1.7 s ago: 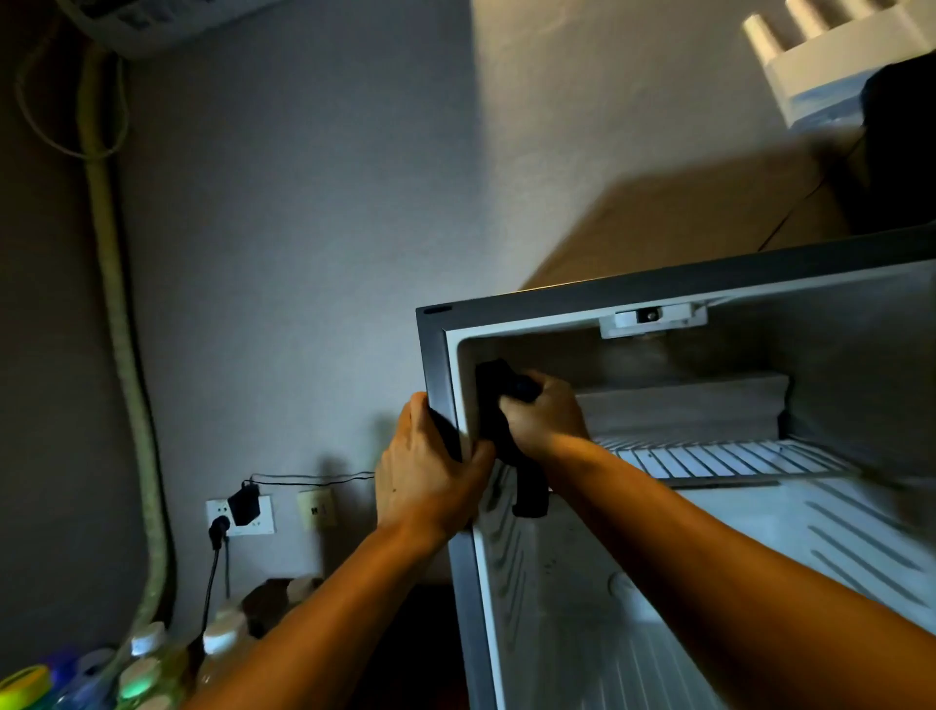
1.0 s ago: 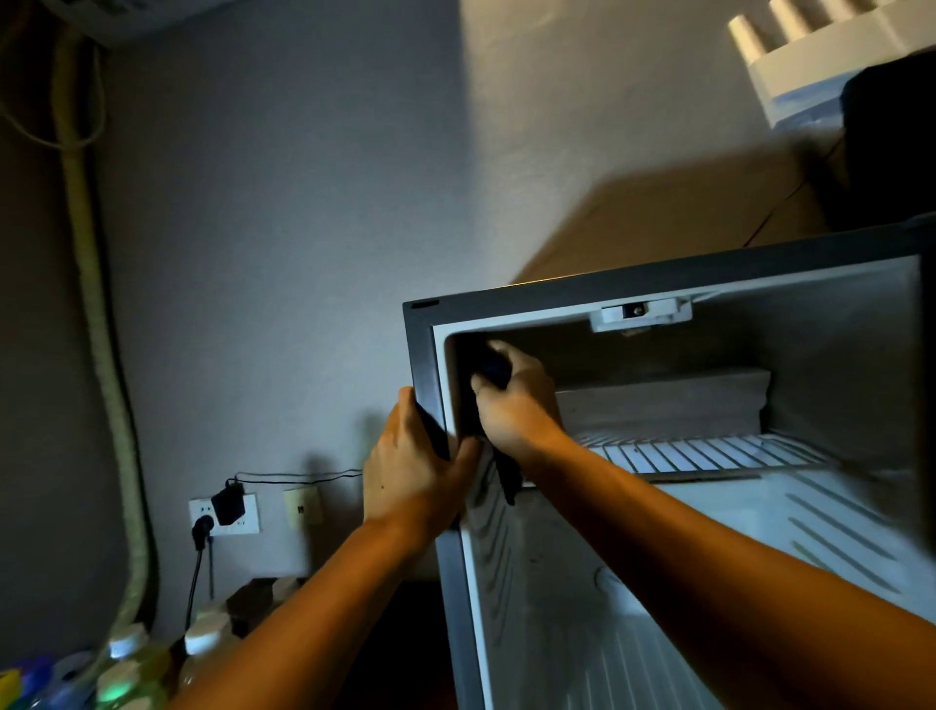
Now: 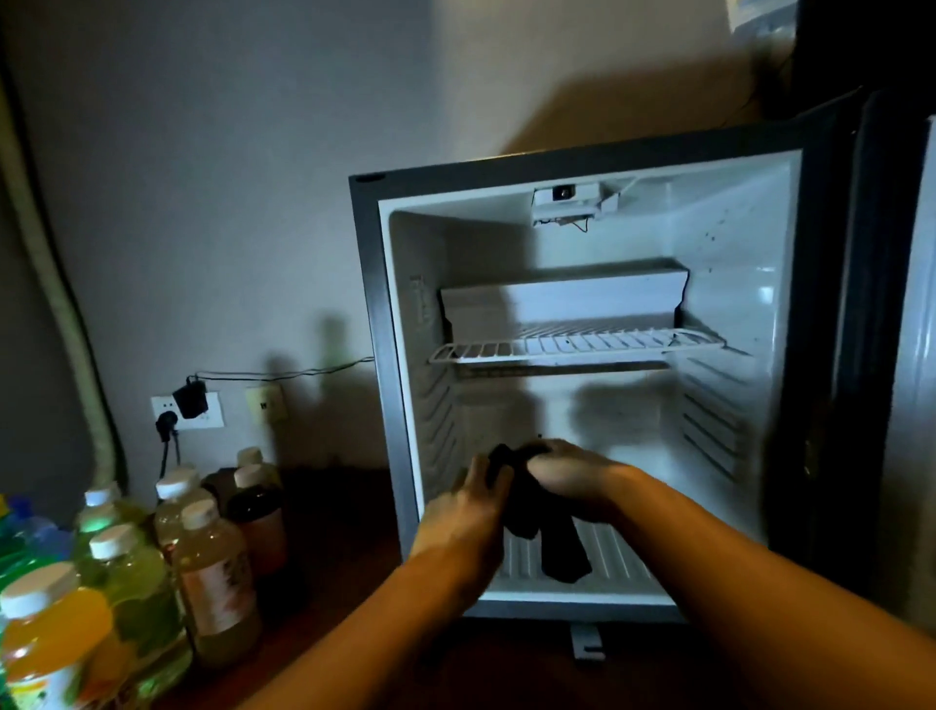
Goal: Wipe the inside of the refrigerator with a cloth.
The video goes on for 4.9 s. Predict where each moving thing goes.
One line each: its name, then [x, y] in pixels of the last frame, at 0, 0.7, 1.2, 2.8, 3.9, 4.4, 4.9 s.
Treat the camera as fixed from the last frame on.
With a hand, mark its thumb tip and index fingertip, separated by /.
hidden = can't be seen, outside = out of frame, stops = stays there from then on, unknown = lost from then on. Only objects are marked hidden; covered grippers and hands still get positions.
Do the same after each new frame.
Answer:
dark cloth: [538, 509] [532, 493] [522, 490] [532, 441] [538, 455] [539, 428] [512, 412]
left hand: [492, 511]/[511, 456] [552, 498]/[522, 462] [518, 503]/[498, 455] [563, 494]/[530, 438] [555, 491]/[530, 444] [558, 483]/[535, 417] [538, 430]/[508, 379]
right hand: [517, 476]/[508, 492] [545, 469]/[541, 446] [499, 500]/[490, 463] [550, 446]/[551, 441] [567, 478]/[553, 448] [560, 455]/[554, 421] [523, 410]/[522, 379]

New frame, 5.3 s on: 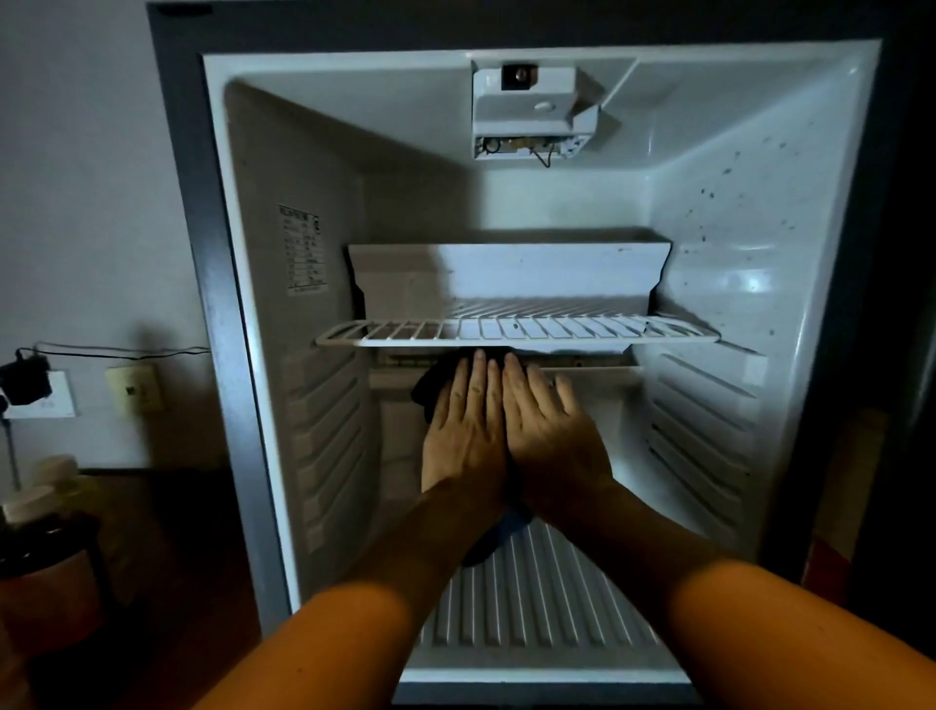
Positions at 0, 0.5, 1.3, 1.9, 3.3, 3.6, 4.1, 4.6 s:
dark cloth: [490, 403] [510, 399] [543, 404] [482, 406] [564, 505] [565, 497] [549, 480] [552, 464]
left hand: [514, 424]/[490, 353] [524, 421]/[519, 349] [540, 431]/[539, 347] [503, 495]/[470, 369] [550, 532]/[562, 484] [578, 552]/[566, 480] [550, 505]/[541, 435] [538, 547]/[553, 477]
right hand: [507, 409]/[515, 367] [510, 435]/[521, 377] [526, 449]/[552, 380] [485, 466]/[500, 390] [576, 515]/[576, 492] [579, 518]/[578, 461] [534, 512]/[534, 467] [551, 510]/[572, 463]

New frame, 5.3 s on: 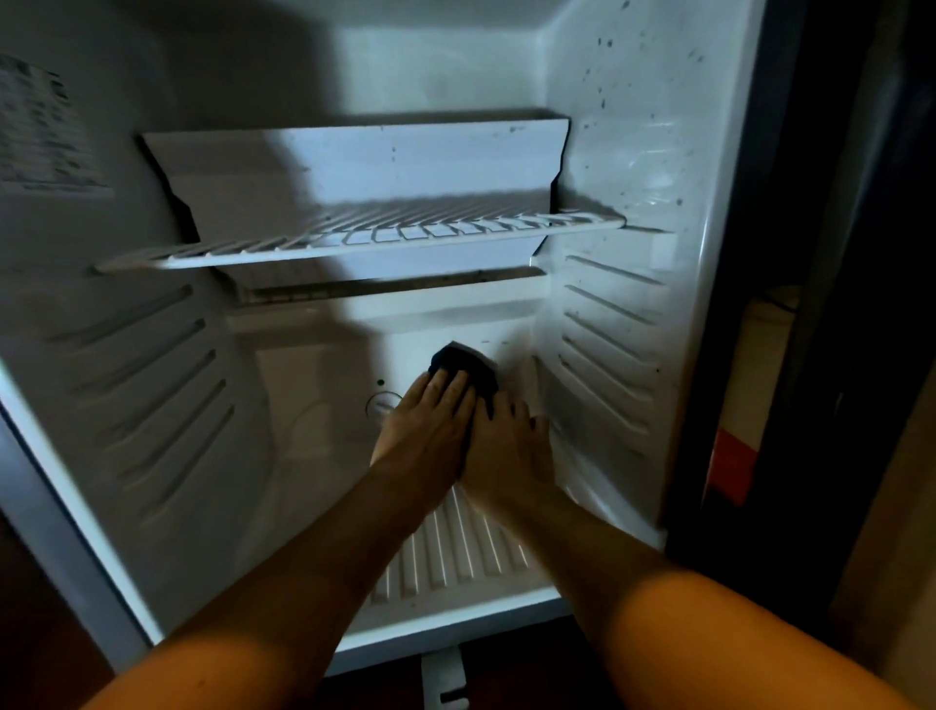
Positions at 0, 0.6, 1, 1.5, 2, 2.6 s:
dark cloth: [468, 375] [516, 367] [523, 362] [494, 418] [399, 453] [379, 504]
left hand: [458, 433]/[479, 369] [497, 408]/[511, 378] [497, 408]/[534, 372] [483, 453]/[519, 412] [373, 491]/[383, 455] [369, 510]/[386, 496]
right hand: [459, 435]/[476, 387] [479, 434]/[517, 374] [484, 431]/[506, 405] [502, 447]/[513, 436] [409, 480]/[410, 434] [382, 506]/[371, 499]

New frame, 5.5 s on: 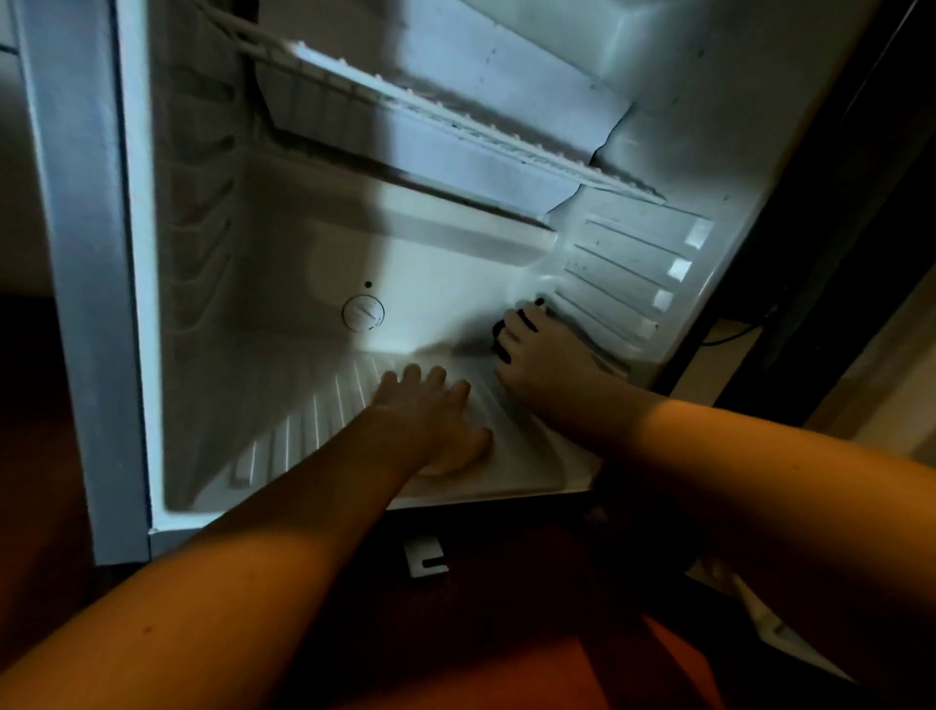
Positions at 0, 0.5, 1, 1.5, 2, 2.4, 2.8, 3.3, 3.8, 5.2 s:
dark cloth: [509, 334] [535, 379] [504, 327] [524, 305] [528, 307] [514, 312] [534, 345] [566, 382] [544, 271] [617, 328]
left hand: [490, 426]/[463, 381] [487, 416]/[465, 385] [488, 412]/[473, 376] [485, 410]/[470, 376] [554, 348]/[519, 302] [524, 330]/[500, 292] [550, 358]/[522, 344] [597, 391]/[543, 351] [599, 298]/[558, 257] [656, 354]/[629, 318]
right hand: [518, 371]/[519, 349] [542, 411]/[538, 399] [512, 357]/[507, 336] [526, 335]/[520, 326] [538, 312]/[518, 290] [520, 324]/[499, 301] [558, 366]/[537, 342] [586, 378]/[545, 347] [556, 283]/[530, 244] [618, 314]/[599, 282]

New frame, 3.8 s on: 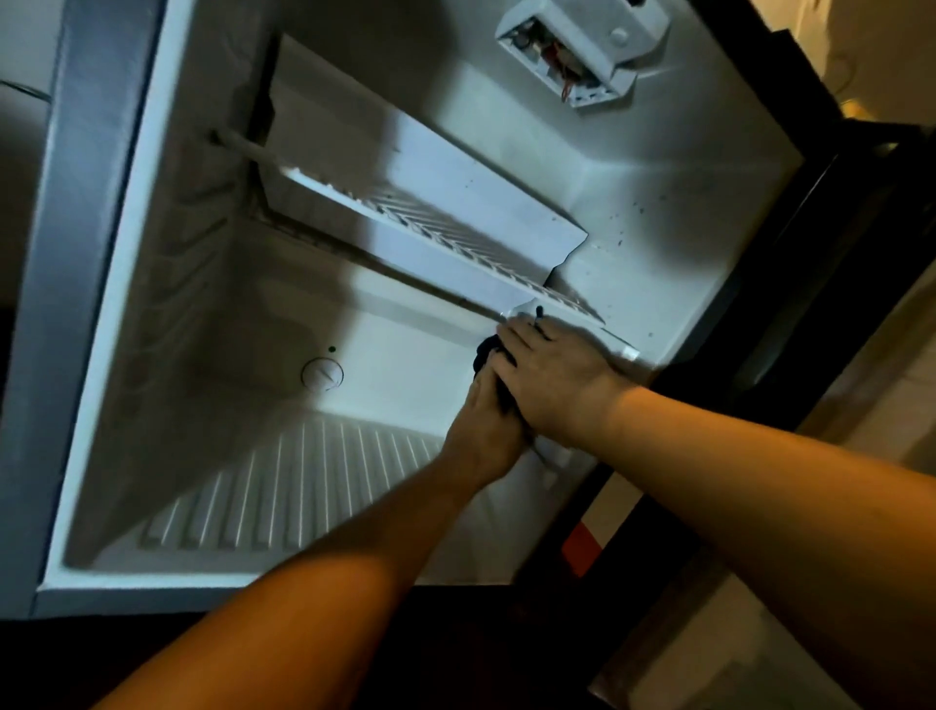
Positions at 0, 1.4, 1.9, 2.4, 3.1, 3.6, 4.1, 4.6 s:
dark cloth: [494, 366] [548, 433] [504, 442] [466, 386] [528, 508] [664, 307] [669, 265] [631, 202]
left hand: [537, 402]/[511, 353] [580, 463]/[562, 424] [534, 478]/[503, 439] [498, 430]/[475, 399] [562, 538]/[556, 524] [706, 326]/[658, 279] [680, 296]/[683, 298] [652, 253]/[645, 234]
right hand: [503, 379]/[486, 339] [548, 421]/[537, 388] [521, 452]/[528, 434] [471, 396]/[463, 379] [547, 499]/[541, 488] [682, 269]/[634, 216] [697, 298]/[664, 246] [661, 229]/[635, 194]

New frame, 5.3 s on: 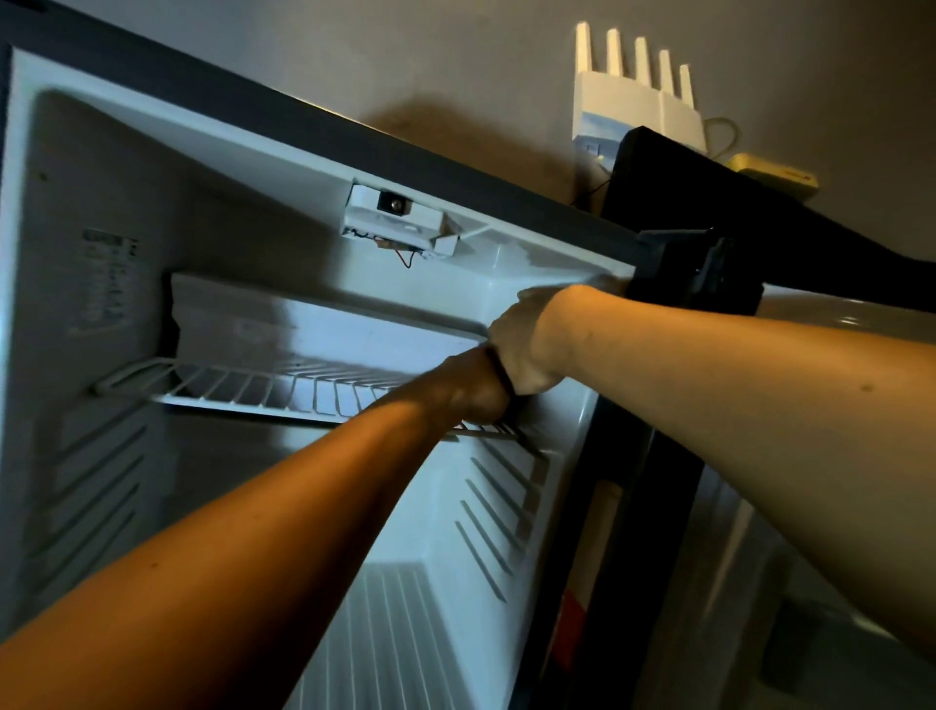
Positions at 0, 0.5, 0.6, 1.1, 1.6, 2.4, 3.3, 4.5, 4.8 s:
dark cloth: [523, 365] [534, 401] [541, 408] [553, 446] [535, 382] [425, 362] [216, 311] [475, 320] [460, 316]

